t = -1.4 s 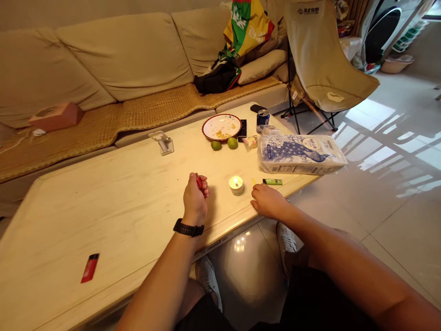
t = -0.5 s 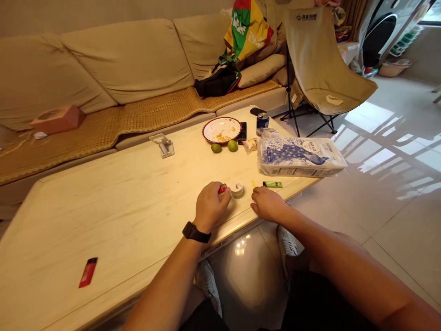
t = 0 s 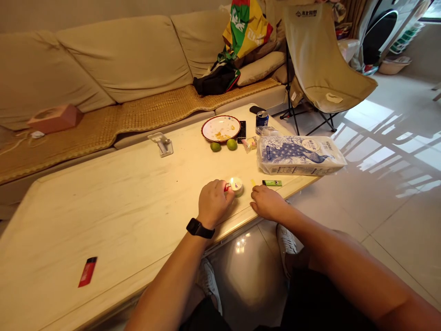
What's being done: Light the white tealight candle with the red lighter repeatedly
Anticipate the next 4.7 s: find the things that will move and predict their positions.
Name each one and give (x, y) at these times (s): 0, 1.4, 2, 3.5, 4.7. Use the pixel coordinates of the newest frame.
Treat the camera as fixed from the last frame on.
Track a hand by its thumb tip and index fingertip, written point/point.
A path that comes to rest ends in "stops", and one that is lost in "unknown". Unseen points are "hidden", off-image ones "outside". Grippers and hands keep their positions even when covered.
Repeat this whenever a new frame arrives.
red lighter: (226, 188) (194, 184) (196, 185) hidden (227, 189)
left hand: (230, 189)/(228, 193) (186, 172)/(197, 181) (188, 173)/(200, 182) (207, 177)/(212, 186) (231, 191)/(228, 194)
right hand: (251, 203)/(253, 200) (251, 203)/(253, 200) (251, 203)/(253, 200) (271, 185)/(269, 184) (271, 186)/(269, 185)

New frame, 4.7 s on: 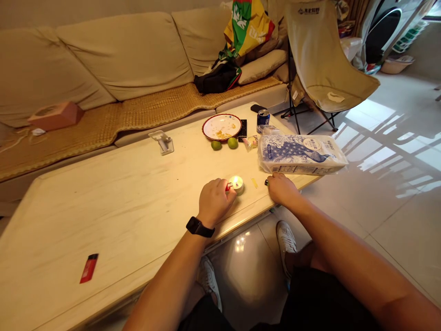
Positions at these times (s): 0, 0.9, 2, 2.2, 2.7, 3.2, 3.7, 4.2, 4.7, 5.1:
red lighter: (227, 188) (205, 183) (219, 186) (221, 187) (228, 188) (228, 188) (205, 183) stops
left hand: (232, 189)/(229, 193) (200, 173)/(209, 182) unknown
right hand: (272, 185)/(269, 184) (253, 202)/(252, 202) stops

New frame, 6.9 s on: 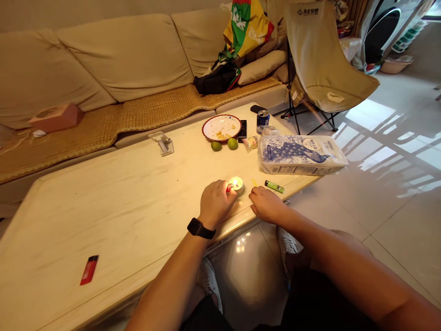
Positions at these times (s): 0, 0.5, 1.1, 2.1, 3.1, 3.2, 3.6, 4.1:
red lighter: (228, 189) (217, 188) (202, 186) (209, 177) (227, 187) (228, 187) (228, 187) (205, 183)

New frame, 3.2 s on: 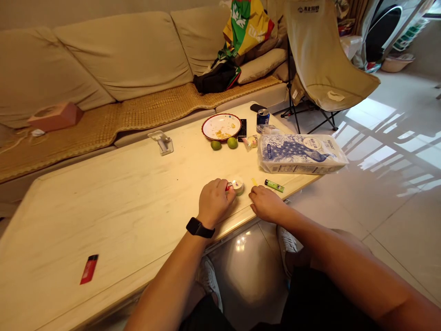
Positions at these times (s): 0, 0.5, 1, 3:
red lighter: (227, 187) (228, 186) (205, 182) (199, 176)
left hand: (231, 188)/(228, 190) (232, 188)/(229, 190) (200, 175)/(209, 181) (202, 175)/(206, 182)

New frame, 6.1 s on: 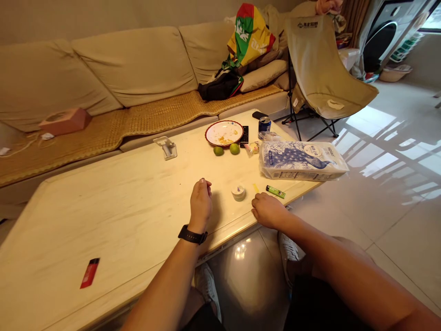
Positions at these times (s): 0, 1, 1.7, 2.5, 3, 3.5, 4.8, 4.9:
red lighter: (206, 186) (229, 191) (229, 192) (206, 185) hidden hidden (207, 183) (206, 183)
left hand: (202, 180)/(211, 187) (232, 192)/(230, 196) (232, 191)/(229, 195) (202, 178)/(210, 185) unknown

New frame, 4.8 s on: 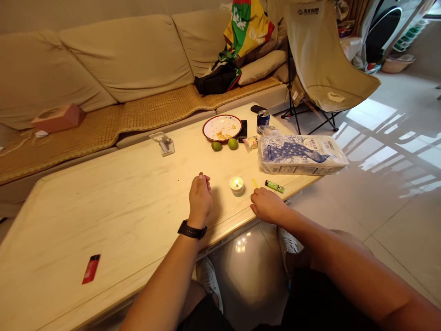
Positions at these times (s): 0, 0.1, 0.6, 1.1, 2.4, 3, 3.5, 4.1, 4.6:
red lighter: (205, 179) (204, 179) (203, 181) (208, 177) (228, 189) (203, 181) (204, 181) (223, 187) (228, 188)
left hand: (201, 175)/(209, 181) (200, 174)/(208, 181) (197, 175)/(207, 181) (210, 177)/(214, 185) (231, 190)/(229, 193) (197, 174)/(206, 181) (198, 175)/(207, 181) (228, 187)/(225, 193) (232, 189)/(230, 192)

